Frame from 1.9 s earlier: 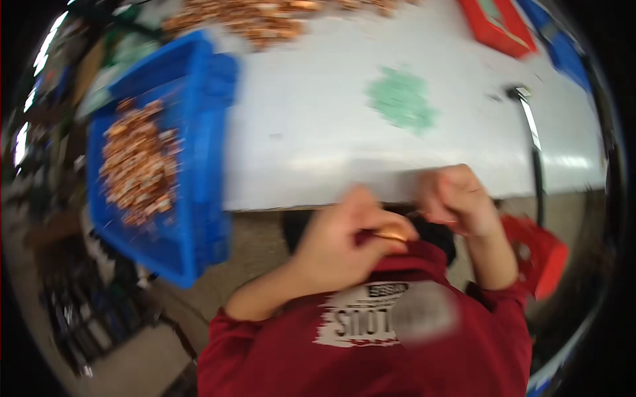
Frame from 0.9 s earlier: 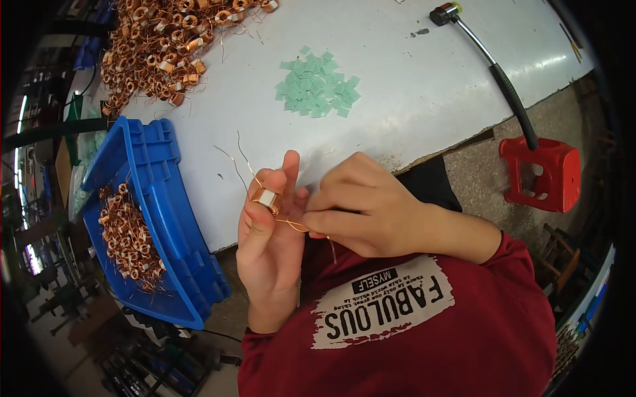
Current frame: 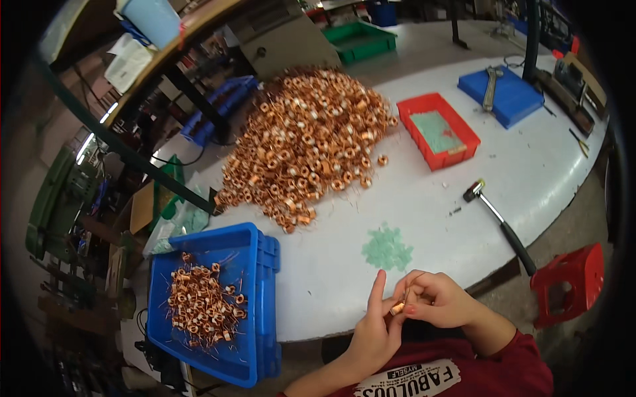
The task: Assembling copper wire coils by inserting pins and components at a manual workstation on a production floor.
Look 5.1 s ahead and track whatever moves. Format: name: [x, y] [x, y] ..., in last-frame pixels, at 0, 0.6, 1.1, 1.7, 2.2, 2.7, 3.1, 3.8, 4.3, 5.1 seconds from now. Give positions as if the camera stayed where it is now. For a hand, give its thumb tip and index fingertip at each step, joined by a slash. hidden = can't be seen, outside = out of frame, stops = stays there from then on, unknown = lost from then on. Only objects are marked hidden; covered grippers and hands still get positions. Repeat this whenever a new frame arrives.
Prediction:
copper wire coil: [397, 309] [399, 315] [393, 345] [362, 327] [365, 323] [380, 313] [389, 312] [391, 313] stops
left hand: [399, 313]/[386, 277] [403, 318]/[408, 311] [396, 343]/[404, 344] [366, 328]/[376, 327] [369, 324]/[379, 322] [378, 318]/[391, 304] [387, 322]/[398, 309] [391, 325]/[400, 309] stops
right hand: [405, 310]/[397, 305] [408, 288]/[409, 308] [474, 198]/[476, 214] [412, 244]/[412, 241] [404, 247]/[403, 241] [411, 302]/[400, 299] [405, 316]/[396, 313] [403, 323]/[393, 315] [409, 319]/[400, 314] [407, 316]/[398, 315]

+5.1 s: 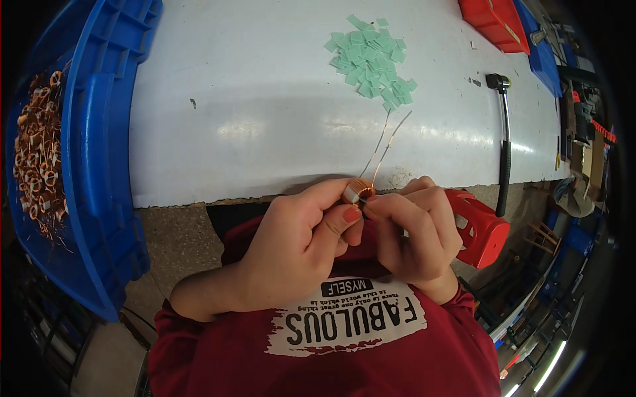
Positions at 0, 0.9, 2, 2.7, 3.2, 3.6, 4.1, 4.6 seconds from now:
copper wire coil: [359, 193] [357, 181] [340, 188] [352, 184] [352, 184] [352, 184] [353, 180] [348, 183]
small green spacer piece: [365, 200] [361, 186] hidden [360, 186] [360, 185] [360, 186] [357, 186] [354, 186]
black-handled mallet: [506, 142] [506, 142] [427, 202] [501, 210] [496, 204] [514, 212] [439, 178] [475, 183]
left hand: [353, 214]/[372, 192] [353, 201]/[371, 190] [330, 208]/[337, 202] [345, 196]/[359, 200] [349, 199]/[364, 210] [346, 197]/[361, 206] [348, 197]/[365, 198] [346, 199]/[361, 208]
right hand: [379, 204]/[375, 204] [370, 197]/[378, 180] [430, 246]/[431, 235] [462, 235]/[452, 240] [459, 231]/[456, 229] [455, 225]/[455, 224] [479, 236]/[455, 224] [459, 230]/[465, 230]

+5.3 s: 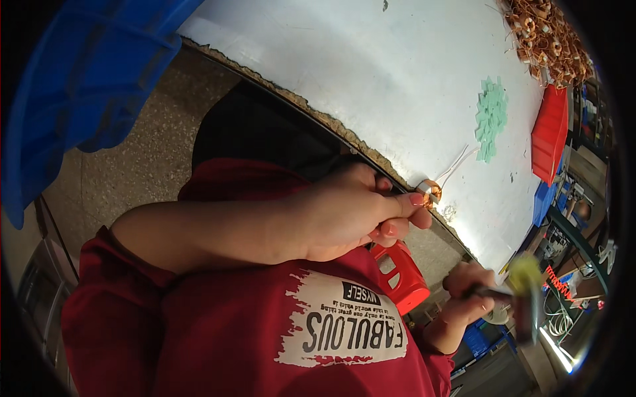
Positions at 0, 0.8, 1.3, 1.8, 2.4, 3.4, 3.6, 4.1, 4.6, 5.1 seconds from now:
copper wire coil: [428, 193] [424, 190] [426, 194] [422, 197] [418, 205] [422, 154] [429, 132] [488, 144] [499, 120] [455, 54]
black-handled mallet: [512, 297] [498, 288] [498, 304] [432, 243] [501, 242] [492, 226] stops
left hand: [415, 200]/[423, 211] [410, 198]/[419, 213] [407, 203]/[420, 204] [411, 198]/[422, 212] [402, 210]/[388, 205] [424, 163]/[420, 163] [433, 140]/[426, 139] [485, 150]/[480, 150] [498, 127]/[495, 123] [457, 54]/[456, 58]
right hand: [477, 271]/[452, 276] [484, 291]/[458, 278] [453, 267]/[448, 256] [437, 254]/[436, 250] [478, 255]/[461, 259] [498, 211]/[500, 219] [502, 225]/[503, 231] [484, 251]/[484, 254] [503, 250]/[502, 252] [497, 251]/[497, 253]

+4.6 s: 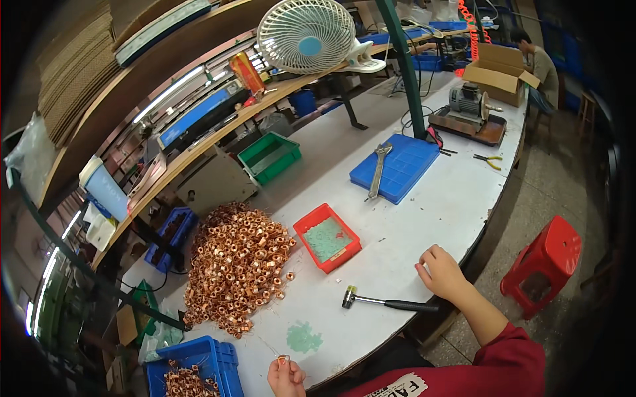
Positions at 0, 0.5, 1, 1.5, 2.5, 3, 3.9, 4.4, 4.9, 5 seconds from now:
copper wire coil: [283, 360] [280, 350] [315, 338] [321, 351] [339, 343] [322, 358] [319, 372] stops
yellow-handled pliers: [489, 160] [489, 160] [489, 160] [485, 160] [461, 177] [434, 196] [371, 334] [333, 365] stops
left hand: [285, 361]/[287, 358] [280, 349]/[283, 348] [313, 340]/[318, 338] [316, 350]/[325, 349] [336, 348]/[342, 337] [316, 361]/[325, 352] [308, 377]/[323, 359] stops
right hand: [420, 266]/[423, 264] [428, 265]/[432, 262] [450, 265]/[452, 259] [488, 165]/[489, 165] [500, 145]/[503, 144] [446, 198]/[440, 207] [375, 336]/[382, 346] [344, 364]/[345, 349] [346, 362]/[345, 348] [349, 361]/[345, 347]

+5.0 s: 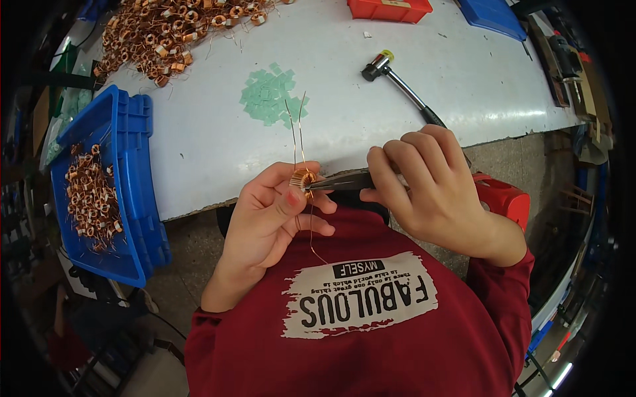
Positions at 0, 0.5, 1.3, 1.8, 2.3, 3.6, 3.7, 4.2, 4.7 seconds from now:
copper wire coil: [303, 183] [310, 182] [315, 182] [317, 222] [336, 226] [256, 171] [257, 176] hidden hidden
yellow-handled pliers: [356, 181] [363, 182] [375, 190] [409, 227] [438, 245] [507, 102] [495, 101] [476, 91] [471, 83]
left hand: [292, 186]/[316, 162] [299, 184]/[322, 165] [310, 173]/[333, 188] [313, 209]/[328, 224] [337, 224]/[347, 229] [233, 150]/[269, 154] [241, 157]/[267, 155] [261, 176]/[277, 168] [65, 214]/[47, 206]
right hand: [368, 182]/[379, 153] [381, 184]/[387, 161] [383, 176]/[395, 179] [403, 205]/[412, 212] [436, 217]/[444, 229] [487, 103]/[495, 108] [477, 100]/[485, 105] [465, 91]/[473, 97] [469, 90]/[475, 91]

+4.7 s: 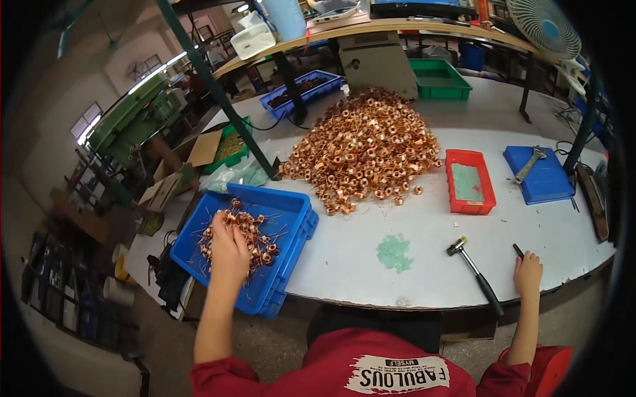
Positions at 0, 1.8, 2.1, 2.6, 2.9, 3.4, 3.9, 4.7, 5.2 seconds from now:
copper wire coil: hidden hidden [354, 313] [368, 330] [369, 335] [371, 336] [368, 333] [362, 319] [355, 311]
left hand: [237, 235]/[227, 218] [351, 287]/[355, 279] [351, 316]/[360, 306] [361, 337]/[372, 323] [360, 341]/[372, 329] [367, 344]/[370, 330] [356, 337]/[367, 327] [357, 322]/[366, 307] [352, 319]/[356, 303]
right hand: [521, 259]/[525, 259] [426, 200]/[420, 184] [363, 316]/[356, 306] [386, 324]/[384, 313] [379, 328]/[378, 326] [381, 327]/[385, 330] [371, 314]/[378, 320] [377, 335]/[377, 334] [378, 335]/[375, 332]

